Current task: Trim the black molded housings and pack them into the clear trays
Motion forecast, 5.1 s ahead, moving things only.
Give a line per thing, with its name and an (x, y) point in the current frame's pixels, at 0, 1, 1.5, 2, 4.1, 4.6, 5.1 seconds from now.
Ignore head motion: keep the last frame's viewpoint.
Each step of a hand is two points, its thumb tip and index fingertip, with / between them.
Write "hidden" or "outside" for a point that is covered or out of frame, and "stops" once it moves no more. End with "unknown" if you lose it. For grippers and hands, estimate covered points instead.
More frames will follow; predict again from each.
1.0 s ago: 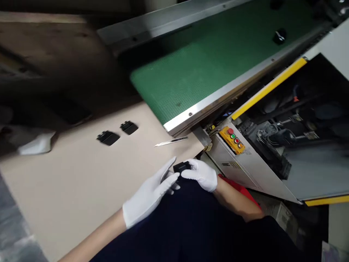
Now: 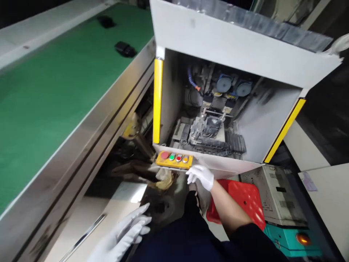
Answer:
black molded housing: outside outside outside outside hidden (179, 116) (205, 95)
black molded housing: outside outside outside outside (240, 100) (233, 97) (232, 99)
black molded housing: hidden (210, 93) (214, 68) (158, 166) hidden hidden hidden
black molded housing: hidden (230, 104) (234, 101) (191, 133) hidden hidden hidden
right hand: (190, 165)/(189, 171) (222, 106)/(223, 104) (226, 105)/(225, 104) (188, 139)/(185, 137) (232, 102)/(235, 100) (226, 99)/(224, 98) (223, 102)/(223, 103)

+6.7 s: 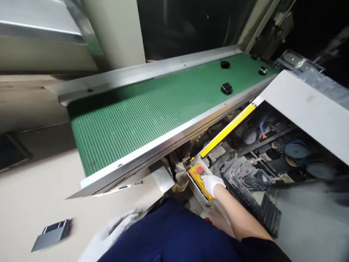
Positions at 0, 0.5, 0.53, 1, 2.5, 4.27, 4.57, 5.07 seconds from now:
black molded housing: (226, 89) (228, 88) (228, 88) hidden outside outside outside outside
metal utility knife: (127, 187) (127, 187) (127, 187) (127, 187) (3, 250) hidden hidden hidden

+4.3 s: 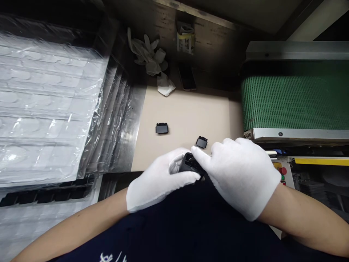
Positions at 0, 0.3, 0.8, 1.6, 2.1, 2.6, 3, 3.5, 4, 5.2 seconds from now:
black molded housing: (192, 165) (193, 165) (192, 164) (191, 164) (196, 157) (194, 154) (193, 151) (196, 144) (199, 146) (201, 145)
metal utility knife: hidden hidden hidden (230, 162) (222, 153) (221, 150) (218, 145) (216, 146) (217, 147) (220, 151)
left hand: (202, 174)/(202, 162) (201, 174)/(202, 162) (200, 173)/(202, 161) (200, 180)/(199, 156) (185, 136)/(204, 141) (198, 157)/(200, 137) (199, 157)/(200, 139) (207, 149)/(197, 149) (212, 150)/(203, 156) (213, 149)/(204, 153)
right hand: (218, 164)/(201, 155) (215, 161)/(200, 150) (213, 160)/(199, 149) (215, 160)/(209, 141) (203, 166)/(209, 160) (203, 163)/(210, 159) (208, 145)/(212, 164) (208, 142)/(208, 160) (204, 147)/(212, 170) (206, 158)/(212, 158)

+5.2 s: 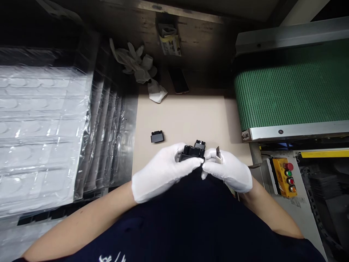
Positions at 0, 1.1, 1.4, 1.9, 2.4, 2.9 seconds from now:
left hand: (205, 160)/(196, 163) (204, 159)/(188, 162) (205, 160)/(189, 162) (206, 161)/(195, 164) (207, 163)/(193, 164) (204, 158)/(190, 163)
right hand: (199, 168)/(206, 168) (194, 172)/(200, 174) (194, 176)/(200, 177) (194, 177)/(201, 181) (194, 177)/(203, 177) (197, 172)/(202, 177)

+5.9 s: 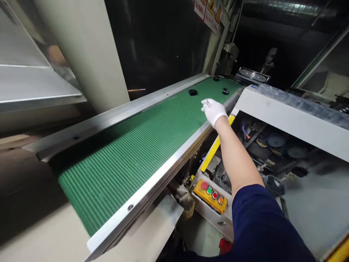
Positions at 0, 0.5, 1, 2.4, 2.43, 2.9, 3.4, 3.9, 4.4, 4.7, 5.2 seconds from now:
black molded housing: (193, 92) (172, 93) (146, 94) hidden hidden hidden hidden hidden hidden hidden hidden
metal utility knife: (208, 103) (182, 94) (148, 81) outside outside outside outside outside hidden hidden outside

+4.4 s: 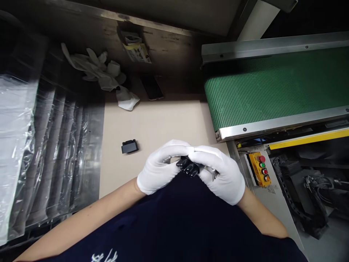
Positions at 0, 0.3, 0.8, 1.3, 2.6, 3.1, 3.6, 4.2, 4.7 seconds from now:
black molded housing: (189, 167) (190, 168) (194, 160) (191, 160) (193, 172) (190, 171) (187, 173) (186, 169) (186, 162)
metal utility knife: (215, 174) (216, 177) (215, 165) (214, 167) (216, 153) (207, 167) (202, 172) (227, 166) (204, 182)
left hand: (190, 161)/(191, 155) (189, 162)/(193, 155) (189, 161)/(198, 154) (202, 168)/(198, 163) (200, 183)/(197, 174) (201, 181)/(194, 174) (198, 180)/(196, 173) (195, 179)/(192, 164) (192, 172)/(191, 158)
right hand: (200, 167)/(189, 156) (201, 168)/(189, 162) (196, 166)/(192, 151) (197, 166)/(193, 148) (213, 159)/(210, 149) (223, 167)/(222, 174) (202, 171)/(204, 173) (210, 161)/(200, 156) (201, 174)/(192, 172)

